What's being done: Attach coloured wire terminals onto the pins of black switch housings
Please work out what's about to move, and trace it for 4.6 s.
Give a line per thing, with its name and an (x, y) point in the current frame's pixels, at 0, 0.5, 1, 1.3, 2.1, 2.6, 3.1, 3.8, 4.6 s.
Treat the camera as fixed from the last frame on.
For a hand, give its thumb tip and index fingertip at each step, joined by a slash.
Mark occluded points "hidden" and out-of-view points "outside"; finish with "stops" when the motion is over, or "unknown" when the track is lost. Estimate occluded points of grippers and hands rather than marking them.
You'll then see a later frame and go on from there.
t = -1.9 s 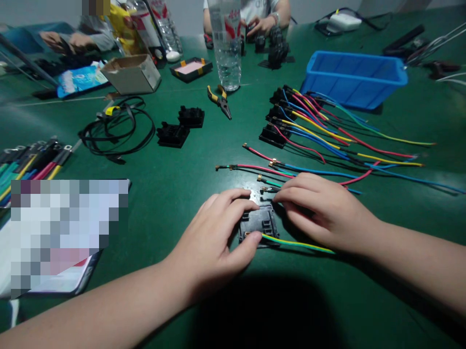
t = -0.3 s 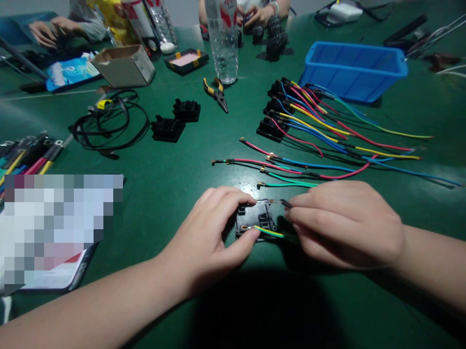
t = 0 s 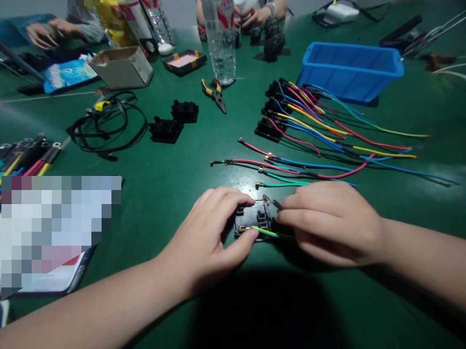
short red wire with terminal: (278, 205) (275, 200) (270, 211) (269, 223) (271, 227) (276, 227) (277, 229) (278, 216) (279, 203)
right hand: (293, 231)/(275, 228) (289, 222)/(274, 221) (289, 225)/(269, 223) (294, 233)/(272, 238) (293, 241)/(276, 241) (291, 235)/(274, 234) (291, 236)/(285, 242) (283, 204)/(275, 201) (280, 189)/(277, 184)

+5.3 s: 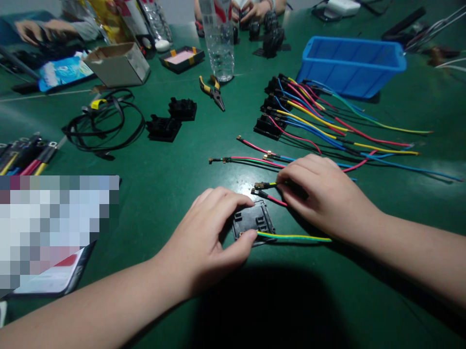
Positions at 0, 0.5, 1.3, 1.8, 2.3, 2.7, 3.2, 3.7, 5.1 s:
short red wire with terminal: (280, 202) (280, 202) (273, 199) (276, 187) (281, 180) stops
green wire with terminal: (275, 184) (274, 184) (274, 184) (274, 184) (279, 194) (290, 177) (280, 200) (263, 204) (277, 215)
left hand: (251, 230)/(254, 210) (250, 230)/(253, 209) (250, 229)/(254, 210) (251, 230)/(255, 209) (251, 226)/(254, 206) (250, 227)/(253, 206) (249, 226)/(252, 206) (250, 226)/(252, 207) (234, 230)/(248, 203)
right hand: (282, 187)/(281, 189) (284, 188)/(281, 192) (286, 205)/(276, 205) (287, 193)/(278, 190) (293, 211)/(274, 194) (294, 191)/(274, 172) (289, 213)/(279, 209) (286, 210)/(260, 206) (294, 216)/(284, 222)

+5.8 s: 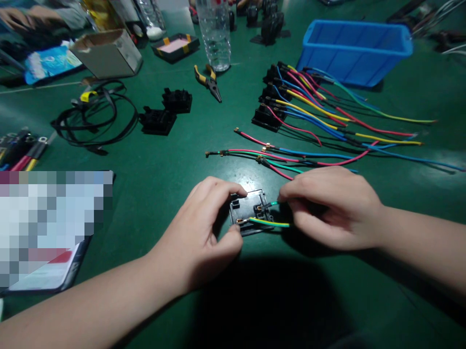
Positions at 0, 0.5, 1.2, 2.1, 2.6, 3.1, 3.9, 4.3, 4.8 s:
left hand: (233, 223)/(247, 198) (237, 223)/(252, 200) (239, 216)/(259, 207) (240, 214)/(258, 210) (240, 214)/(257, 209) (240, 216)/(255, 208) (240, 215)/(257, 208) (241, 214)/(260, 211) (240, 215)/(260, 213)
right hand: (294, 207)/(282, 211) (294, 205)/(282, 209) (294, 204)/(284, 211) (294, 207)/(268, 211) stops

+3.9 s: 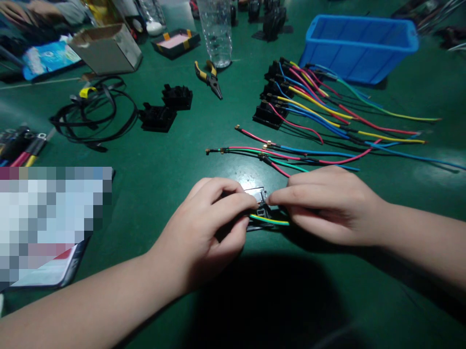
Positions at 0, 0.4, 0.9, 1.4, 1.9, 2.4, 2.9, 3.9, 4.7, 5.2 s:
green wire with terminal: (268, 201) (268, 201) (268, 201) (267, 201) (268, 201) (268, 202) (288, 197) stops
blue wire with terminal: (312, 151) (312, 151) (312, 151) (312, 151) (312, 151) (312, 151) (312, 151) (283, 160) (299, 146) (303, 154)
right hand: (291, 207)/(269, 212) (290, 206)/(268, 210) (291, 207)/(267, 210) (290, 207)/(269, 212) (290, 207)/(268, 212) (289, 208)/(269, 210) (287, 170)/(281, 151) (289, 172)/(279, 171) (308, 170)/(287, 157) (317, 173)/(308, 168)

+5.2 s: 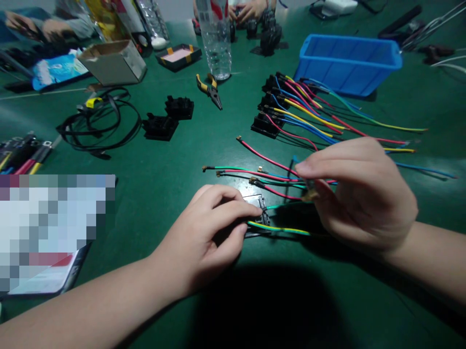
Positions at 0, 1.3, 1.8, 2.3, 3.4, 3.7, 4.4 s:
green wire with terminal: (285, 206) (286, 205) (286, 204) (286, 204) (284, 205) (276, 206) hidden
blue wire with terminal: (293, 167) hidden hidden (301, 196) (307, 208) (299, 217) (271, 205)
left hand: (239, 223)/(260, 214) (239, 223)/(261, 215) (240, 223)/(260, 215) (240, 224)/(260, 215) (239, 223)/(260, 213) (239, 224)/(260, 214) (239, 219)/(252, 205)

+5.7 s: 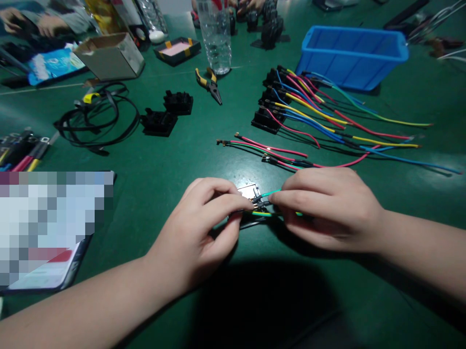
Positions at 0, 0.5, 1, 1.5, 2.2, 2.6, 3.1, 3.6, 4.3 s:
left hand: (234, 212)/(253, 208) (233, 213)/(251, 211) (233, 214)/(252, 212) (236, 213)/(254, 214) (234, 214)/(255, 217) (235, 215)/(255, 216) (235, 213)/(255, 218) (235, 215)/(255, 216) (236, 214)/(252, 212)
right hand: (283, 209)/(275, 210) (285, 210)/(279, 215) (285, 212)/(272, 210) (290, 219)/(272, 217) (291, 223)/(277, 221) (291, 220)/(276, 220) (288, 222)/(277, 219) (287, 220)/(280, 221) (285, 220)/(275, 217)

